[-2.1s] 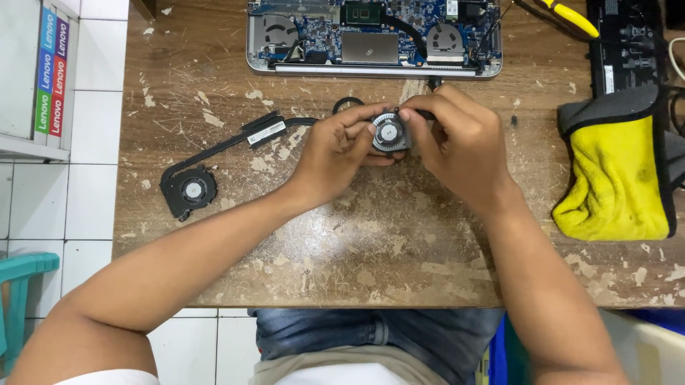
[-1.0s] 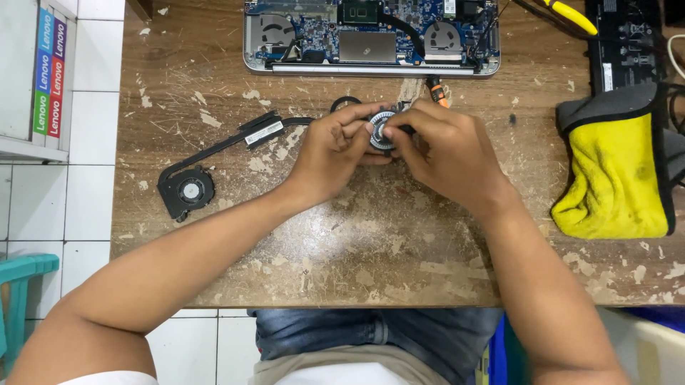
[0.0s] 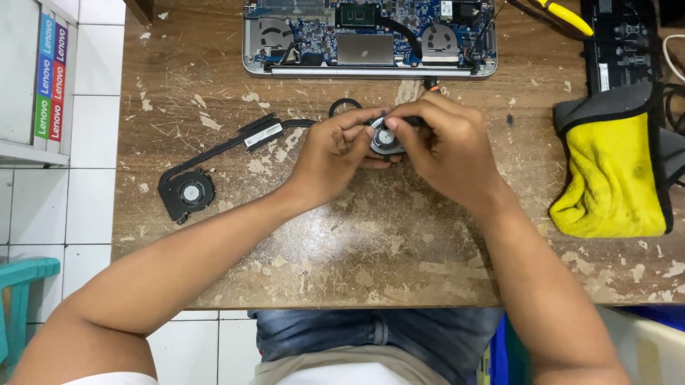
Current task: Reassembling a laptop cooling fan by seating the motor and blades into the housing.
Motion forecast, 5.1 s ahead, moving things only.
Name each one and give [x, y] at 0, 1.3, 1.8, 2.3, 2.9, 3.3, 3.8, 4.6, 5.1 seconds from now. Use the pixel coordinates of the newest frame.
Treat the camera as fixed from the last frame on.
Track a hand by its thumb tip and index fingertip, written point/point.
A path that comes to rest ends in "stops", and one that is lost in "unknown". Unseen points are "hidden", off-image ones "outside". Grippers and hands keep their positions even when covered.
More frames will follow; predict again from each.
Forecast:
small black brush tool: [413, 121] [406, 133] [425, 110] [427, 108] [417, 121] [416, 119] [415, 117] [420, 120] [427, 119]
left hand: [368, 134]/[383, 112] [363, 129]/[377, 105] [369, 133]/[388, 110] [367, 132]/[385, 111] [365, 129]/[382, 110] [364, 127]/[381, 108] [374, 144]/[381, 110] [377, 148]/[380, 108] [382, 146]/[385, 106]
right hand: [389, 119]/[386, 121] [395, 135]/[388, 137] [408, 105]/[405, 105] [412, 102]/[407, 103] [401, 123]/[402, 121] [380, 141]/[373, 139] [402, 115]/[399, 114] [405, 120]/[400, 122] [407, 122]/[401, 126]

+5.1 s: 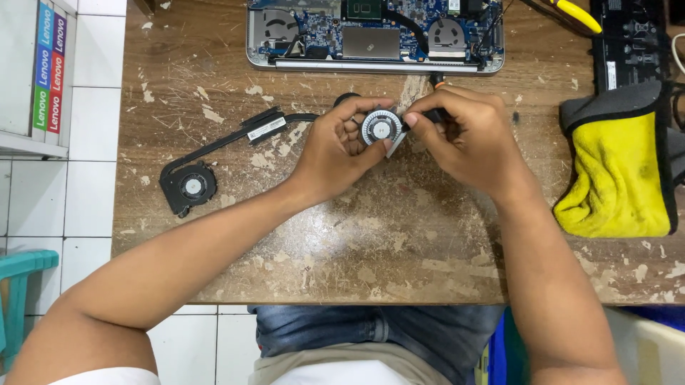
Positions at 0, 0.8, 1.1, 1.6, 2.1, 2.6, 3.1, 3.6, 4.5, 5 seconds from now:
small round laptop fan rotor on motor plate: [381, 129] [383, 130] [384, 130] [389, 136] [394, 139] [396, 151] [392, 143] [390, 133] [389, 143] [398, 152]
small black brush tool: [432, 115] [426, 120] [421, 119] [420, 115] [420, 114] [416, 127] [421, 144] [433, 139] [423, 138] [423, 123]
left hand: [387, 142]/[390, 101] [389, 149]/[391, 106] [385, 149]/[388, 109] [397, 156]/[394, 110] [401, 171]/[400, 117] [400, 182]/[401, 135] [402, 179]/[399, 129] [398, 163]/[395, 117] [398, 177]/[396, 129] [401, 187]/[403, 134]
right hand: [412, 118]/[406, 122] [409, 125]/[401, 126] [406, 122]/[399, 121] [402, 115]/[395, 114] [401, 114]/[396, 114] [389, 134]/[384, 132] [394, 156]/[391, 160] [411, 152]/[408, 155] [391, 147]/[388, 149] [398, 127]/[393, 129]

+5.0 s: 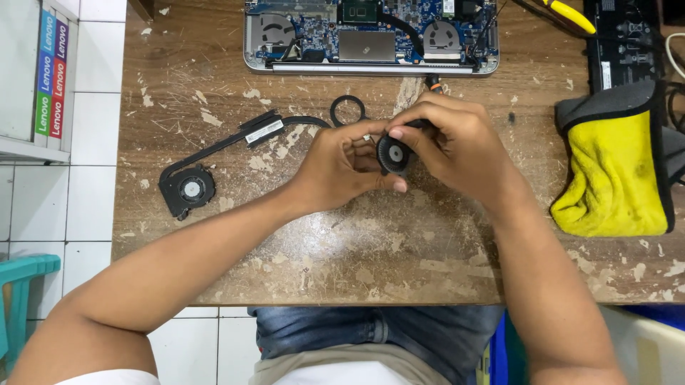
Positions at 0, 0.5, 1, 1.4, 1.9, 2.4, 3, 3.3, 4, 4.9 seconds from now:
small round laptop fan rotor on motor plate: [394, 153] [390, 145] [383, 137] [392, 160] [392, 145] [394, 158] [391, 147] [391, 147] [393, 149] [387, 137]
small black brush tool: [417, 124] [429, 121] [421, 139] [410, 137] [437, 115] [412, 133] [420, 150] [421, 152] [419, 123] [438, 126]
left hand: [397, 187]/[399, 135] [399, 178]/[397, 126] [393, 170]/[388, 116] [400, 186]/[401, 131] [400, 180]/[399, 123] [398, 185]/[400, 134] [398, 182]/[400, 127] [399, 183]/[399, 125] [399, 183]/[401, 128] [393, 173]/[389, 111]
right hand: [394, 129]/[389, 130] [407, 124]/[400, 127] [391, 150]/[387, 152] [384, 144]/[379, 143] [407, 113]/[406, 118] [385, 139]/[381, 139] [400, 162]/[395, 165] [400, 164]/[397, 168] [397, 129]/[393, 130] [404, 130]/[401, 135]

